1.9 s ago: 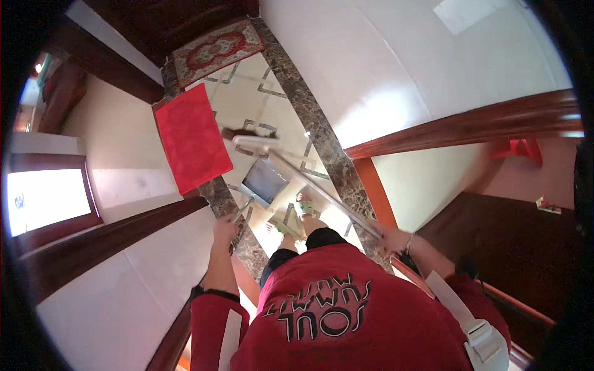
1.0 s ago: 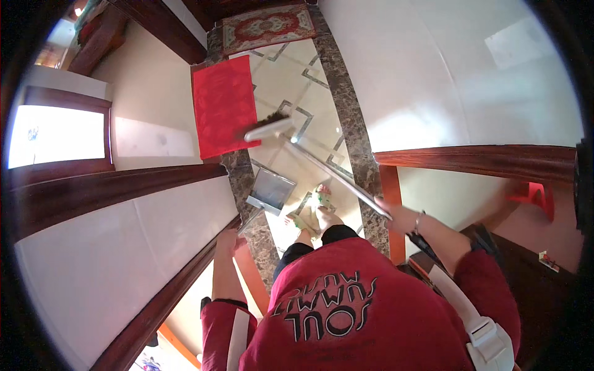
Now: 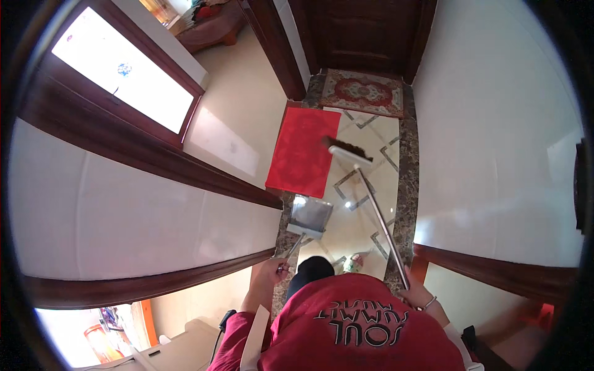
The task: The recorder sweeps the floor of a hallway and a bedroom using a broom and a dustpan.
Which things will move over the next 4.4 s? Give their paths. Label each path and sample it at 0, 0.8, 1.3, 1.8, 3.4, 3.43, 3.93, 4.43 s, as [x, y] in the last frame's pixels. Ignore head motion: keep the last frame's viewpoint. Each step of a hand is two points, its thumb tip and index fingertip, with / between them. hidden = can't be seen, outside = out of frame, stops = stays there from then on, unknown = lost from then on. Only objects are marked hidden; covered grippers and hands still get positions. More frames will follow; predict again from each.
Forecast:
broom with white head and metal handle: [378, 211] [339, 137] [297, 98] [277, 115] [207, 77] [208, 72] [187, 93] [223, 57]
long-handled metal dustpan: [310, 216] [280, 148] [251, 129] [198, 105] [191, 134] [191, 135] [187, 134] [182, 128]
left hand: [285, 259]/[284, 263] [282, 173]/[283, 175] [259, 155]/[261, 156] [222, 120]/[223, 120] [192, 121]/[193, 121] [192, 123]/[193, 122] [186, 130]/[187, 130] [178, 130]/[177, 129]
right hand: [401, 293]/[409, 268] [383, 188]/[384, 172] [341, 100]/[335, 96] [317, 98]/[311, 99] [214, 61]/[214, 66] [214, 57]/[214, 62] [195, 80]/[194, 86] [228, 45]/[229, 48]

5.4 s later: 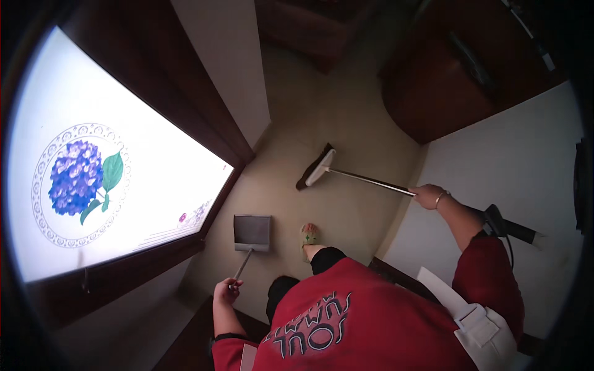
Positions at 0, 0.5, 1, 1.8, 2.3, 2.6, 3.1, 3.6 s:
broom with white head and metal handle: [390, 186] [346, 169] [370, 172] [381, 143] [373, 148] [372, 148] [360, 149] [363, 154]
long-handled metal dustpan: [252, 233] [252, 215] [259, 189] hidden hidden hidden hidden hidden
left hand: [233, 279]/[234, 280] [218, 257]/[221, 254] [259, 156]/[261, 139] [391, 128]/[400, 114] [379, 143]/[388, 128] [386, 164]/[391, 153] [368, 153]/[376, 142] [372, 146]/[379, 133]
right hand: [414, 198]/[408, 190] [364, 181]/[359, 177] [378, 188]/[380, 186] [563, 204]/[564, 201] [552, 194]/[553, 193] [556, 219]/[564, 214] [545, 204]/[556, 206] [557, 219]/[570, 221]

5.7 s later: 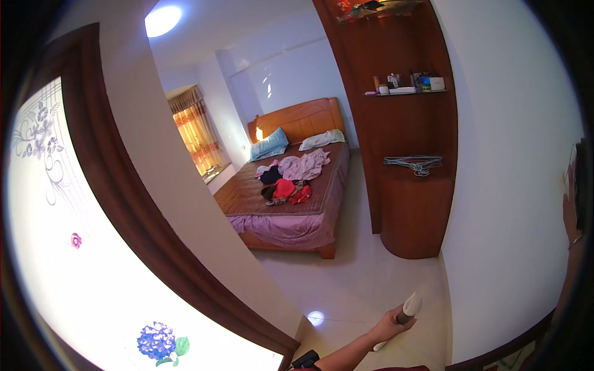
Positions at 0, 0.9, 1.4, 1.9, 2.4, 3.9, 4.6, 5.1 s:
broom with white head and metal handle: [399, 320] [402, 319] [389, 320] [396, 318] [395, 321] [396, 318] [400, 320] [416, 321]
left hand: [415, 320]/[417, 307] [403, 314]/[404, 302] [397, 315]/[398, 304] [408, 320]/[410, 311] [408, 322]/[411, 313] [404, 322]/[405, 313] [412, 323]/[413, 312] [392, 354]/[390, 338]

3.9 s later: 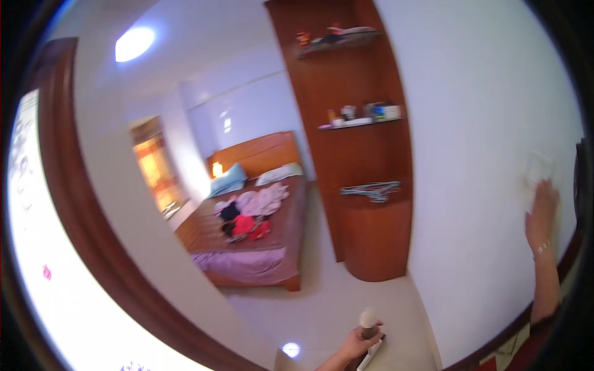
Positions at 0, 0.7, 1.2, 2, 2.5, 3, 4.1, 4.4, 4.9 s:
broom with white head and metal handle: [368, 334] [373, 335] [390, 331] [390, 365] [373, 364] [402, 351] outside outside outside
frosted glass door with blue flower print: [60, 297] [60, 297] [60, 297] [60, 297] hidden outside outside stops
left hand: [378, 336]/[376, 328] [386, 335]/[384, 325] [375, 368]/[368, 354] unknown
right hand: [528, 210]/[535, 181] [493, 254]/[497, 225] [471, 295]/[464, 281] [446, 346]/[448, 340] [417, 346]/[419, 339] [443, 334]/[445, 328] outside outside outside

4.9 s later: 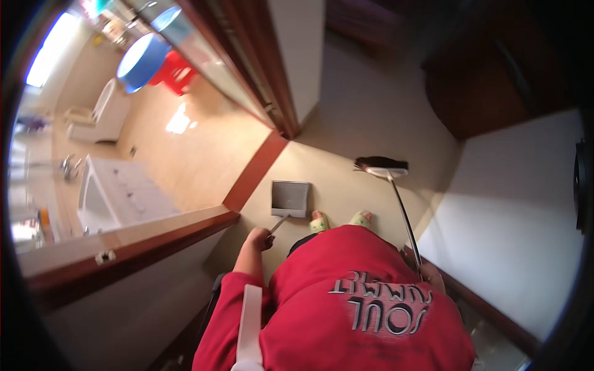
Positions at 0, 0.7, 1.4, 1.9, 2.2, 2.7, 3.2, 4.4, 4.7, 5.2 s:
broom with white head and metal handle: [407, 224] [400, 261] [403, 238] [414, 221] [437, 144] [427, 105] [421, 44] [412, 5] outside [410, 1]
long-handled metal dustpan: [290, 199] [280, 195] [299, 183] [296, 185] [296, 180] [296, 180] hidden hidden hidden hidden
left hand: [268, 233]/[270, 235] [250, 244]/[250, 246] [264, 197]/[265, 199] [246, 172]/[234, 173] [302, 153]/[294, 145] [329, 104]/[323, 105] [343, 59]/[338, 62] outside [375, 5]/outside unknown
right hand: [417, 270]/[419, 272] [403, 312]/[402, 308] [412, 292]/[414, 283] [430, 296]/[429, 291] [452, 213]/[454, 200] [454, 170]/[455, 176] [444, 82]/[446, 86] [409, 21]/[411, 23] [409, 9]/[409, 10] [412, 11]/[416, 11]

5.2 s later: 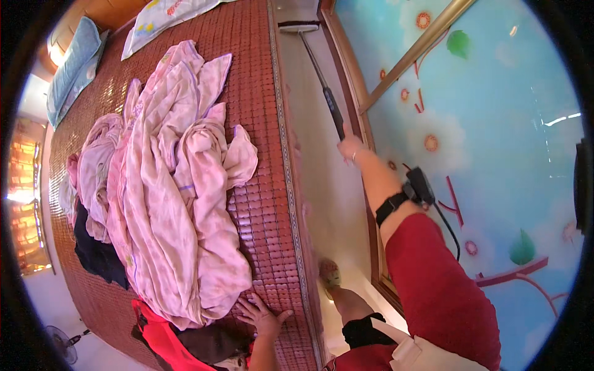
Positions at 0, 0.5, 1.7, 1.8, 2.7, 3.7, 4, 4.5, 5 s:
broom with white head and metal handle: [321, 79] [376, 264] outside outside outside outside outside outside outside
right hand: [347, 142]/[354, 123] [384, 332]/[393, 309] unknown

